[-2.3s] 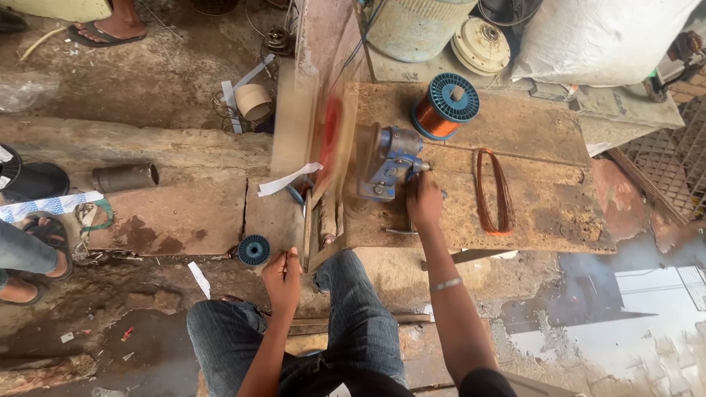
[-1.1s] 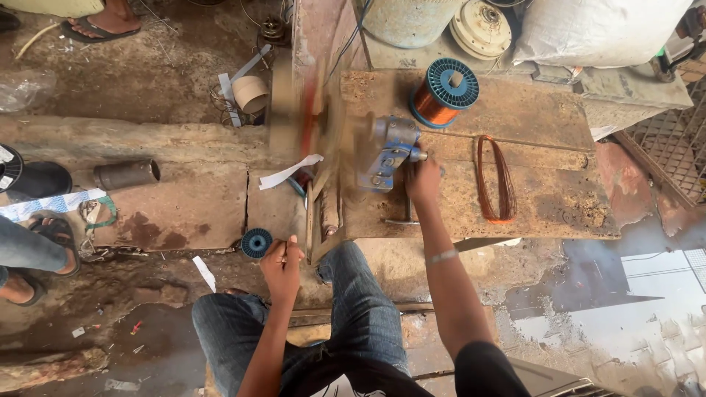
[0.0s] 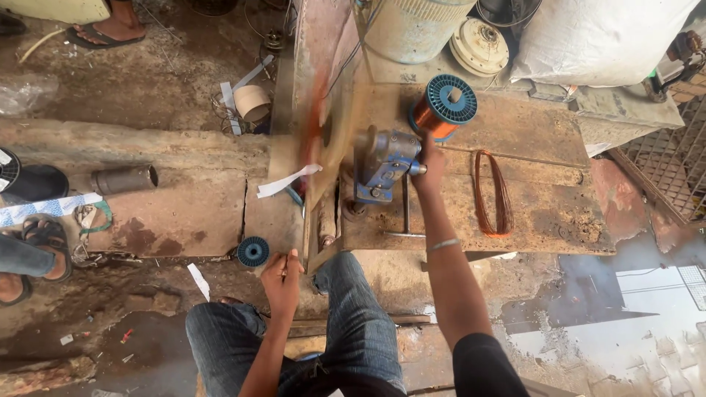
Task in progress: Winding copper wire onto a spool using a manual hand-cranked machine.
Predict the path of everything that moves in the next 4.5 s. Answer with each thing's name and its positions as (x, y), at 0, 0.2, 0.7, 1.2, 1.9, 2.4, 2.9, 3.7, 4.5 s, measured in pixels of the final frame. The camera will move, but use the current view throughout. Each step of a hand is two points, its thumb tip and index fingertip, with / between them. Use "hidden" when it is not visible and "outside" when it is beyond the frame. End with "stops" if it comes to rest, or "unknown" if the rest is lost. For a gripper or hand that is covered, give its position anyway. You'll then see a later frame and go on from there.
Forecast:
blue crank handle with dark grip: (425, 158) (419, 187) (456, 162) (424, 156) (455, 161) (424, 155) (437, 201) (418, 181) (437, 124)
copper wire coil: (312, 124) (307, 121) (306, 127) (312, 140) (305, 136) (311, 125) (314, 136) (307, 121) (312, 131)
right hand: (417, 143)/(420, 131) (413, 185)/(416, 177) (486, 121)/(484, 119) (422, 146)/(418, 131) (492, 118)/(492, 115) (420, 145)/(421, 132) (450, 181)/(450, 180) (411, 169)/(415, 162) (471, 88)/(453, 90)

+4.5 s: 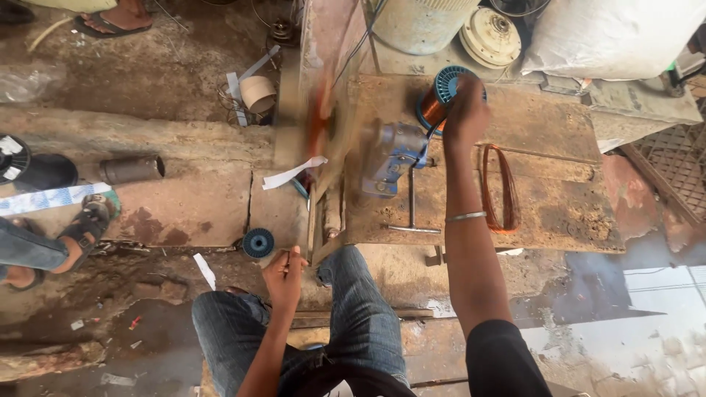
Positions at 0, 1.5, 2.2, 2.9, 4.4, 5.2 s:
blue crank handle with dark grip: (445, 119) (425, 173) (458, 130) (420, 200) (463, 166) (416, 204)
copper wire coil: (317, 124) (310, 123) (311, 129) (312, 115) (311, 110) (311, 108)
right hand: (480, 83)/(462, 84) (417, 165)/(419, 160) (494, 78)/(487, 79) (424, 198)/(422, 200) (496, 129)/(488, 123) (423, 215)/(419, 197)

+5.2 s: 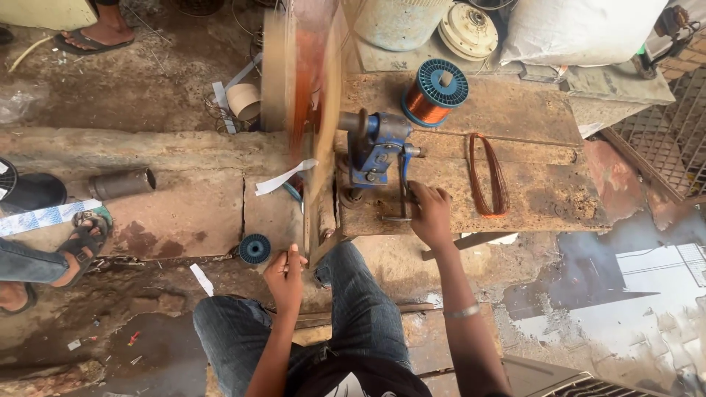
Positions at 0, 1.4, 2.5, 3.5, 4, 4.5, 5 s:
blue crank handle with dark grip: (408, 192) (408, 179) hidden hidden hidden hidden (420, 176)
wooden winding frame with cylindrical pegs: (329, 121) (333, 119) (353, 113) hidden hidden (353, 108) (353, 123)
copper wire coil: (300, 105) (303, 104) (314, 113) hidden hidden (307, 110) (316, 119)
left hand: (295, 248)/(305, 261) (299, 207)/(299, 240) (327, 143)/(324, 130) (283, 104)/(295, 76) (283, 106)/(293, 70) (302, 112)/(289, 99) (335, 136)/(327, 162)
right hand: (416, 202)/(411, 185) (404, 180)/(403, 170) (323, 136)/(347, 141) (322, 90)/(319, 102) (314, 108)/(317, 102) (323, 127)/(331, 120) (439, 240)/(435, 252)

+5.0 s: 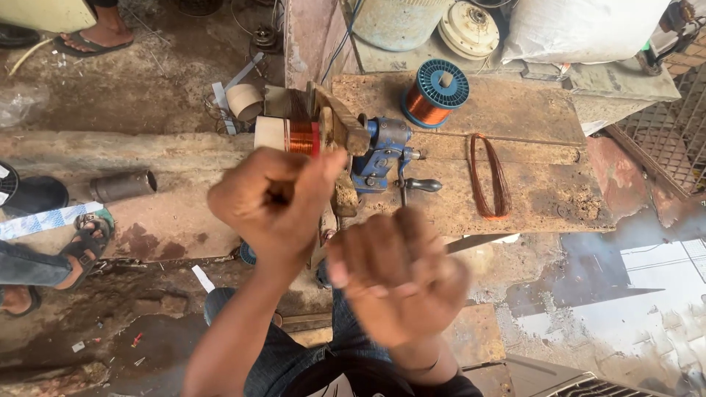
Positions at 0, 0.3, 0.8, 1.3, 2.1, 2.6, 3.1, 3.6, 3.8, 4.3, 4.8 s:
wooden winding frame with cylindrical pegs: (336, 135) (336, 135) (336, 135) (336, 135) (339, 97) (330, 109) stops
copper wire coil: (300, 137) (300, 137) (300, 137) (300, 137) (282, 99) (274, 108) (273, 91) (258, 91) (225, 90) (285, 224) (316, 237)
left hand: (316, 153)/(309, 180) (252, 113)/(257, 140) (269, 168)/(280, 166) (249, 140)/(245, 137) (314, 69)/(280, 84) (277, 125)/(283, 120) (260, 83)/(271, 88) (268, 28)/(261, 61) (181, 25)/(196, 62) (264, 189)/(272, 218) (310, 236)/(308, 232)
right hand: (426, 264)/(421, 276) (402, 323)/(384, 323) (395, 126)/(403, 120) (338, 224)/(337, 235) (257, 167)/(289, 123) (268, 129)/(267, 157) (262, 117)/(267, 156) (254, 118)/(252, 146) (239, 126)/(228, 148) (294, 227)/(286, 229) (311, 237)/(325, 233)

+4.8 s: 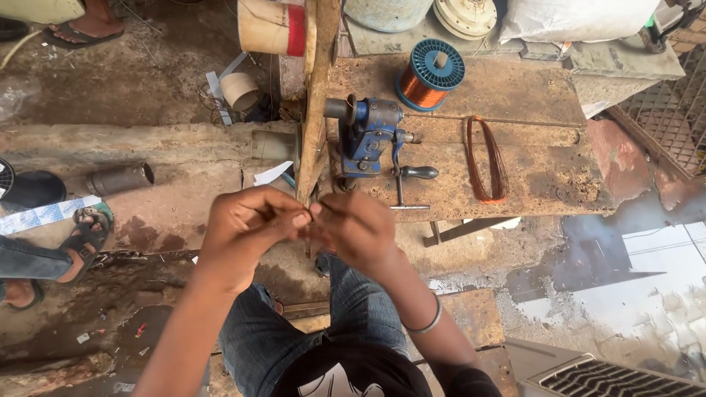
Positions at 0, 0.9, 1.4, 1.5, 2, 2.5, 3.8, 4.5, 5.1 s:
blue crank handle with dark grip: (413, 172) (413, 172) (413, 172) (413, 172) (413, 172) (413, 172) (413, 181) (426, 152) (418, 98)
wooden winding frame with cylindrical pegs: (317, 101) (317, 101) (317, 101) (317, 101) (317, 101) (317, 101) (313, 110) (322, 113) (322, 115)
copper wire coil: (310, 221) (320, 252) (314, 256) (301, 245) (302, 276) (314, 244) (482, 160) stops
left hand: (304, 220)/(302, 216) (303, 207)/(309, 199) (293, 215)/(304, 208) (299, 212)/(298, 210) (299, 220)/(304, 227) (304, 216)/(305, 223) (275, 216)/(291, 231) (288, 244)/(300, 256) (288, 243)/(299, 256)
right hand: (305, 221)/(318, 217) (326, 186)/(330, 194) (320, 197)/(310, 195) (315, 203)/(317, 205) (320, 211)/(321, 212) (332, 227)/(333, 240) (396, 166)/(399, 170) (420, 125)/(426, 134) (431, 45)/(428, 65)

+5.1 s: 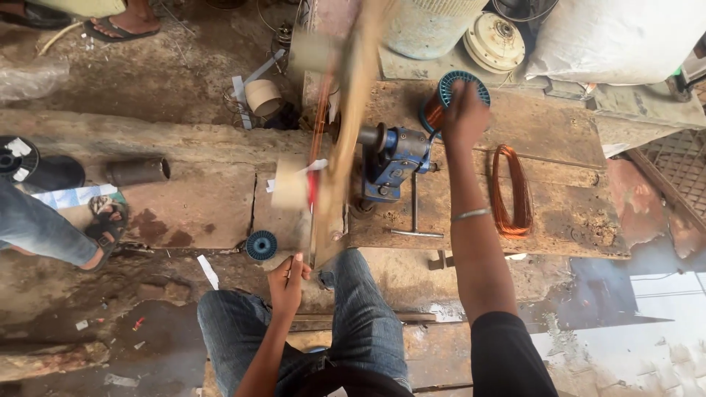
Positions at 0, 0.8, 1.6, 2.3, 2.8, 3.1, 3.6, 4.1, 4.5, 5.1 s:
blue crank handle with dark grip: (443, 128) (430, 210) (432, 153) (459, 176) (431, 154) (417, 199) (461, 142) (422, 184) (446, 202) (431, 154)
wooden winding frame with cylindrical pegs: (346, 135) (343, 131) (344, 140) (343, 137) (341, 136) (343, 137) (344, 134) (335, 145) (341, 136) (343, 146)
copper wire coil: (319, 130) (317, 117) (320, 129) (335, 119) (315, 122) (318, 125) (317, 119) (319, 139) (317, 117) (320, 143)
left hand: (300, 257)/(309, 271) (300, 258)/(305, 278) (295, 259)/(304, 279) (295, 260)/(298, 286) (294, 263)/(298, 289) (296, 262)/(299, 286) (295, 266)/(300, 290) stops
right hand: (461, 80)/(456, 98) (439, 198)/(439, 191) (428, 133)/(431, 127) (490, 137)/(484, 136) (427, 133)/(431, 133) (420, 198)/(416, 194) (495, 95)/(492, 90) (416, 176)/(418, 168) (461, 177)/(459, 176) (426, 146)/(427, 131)

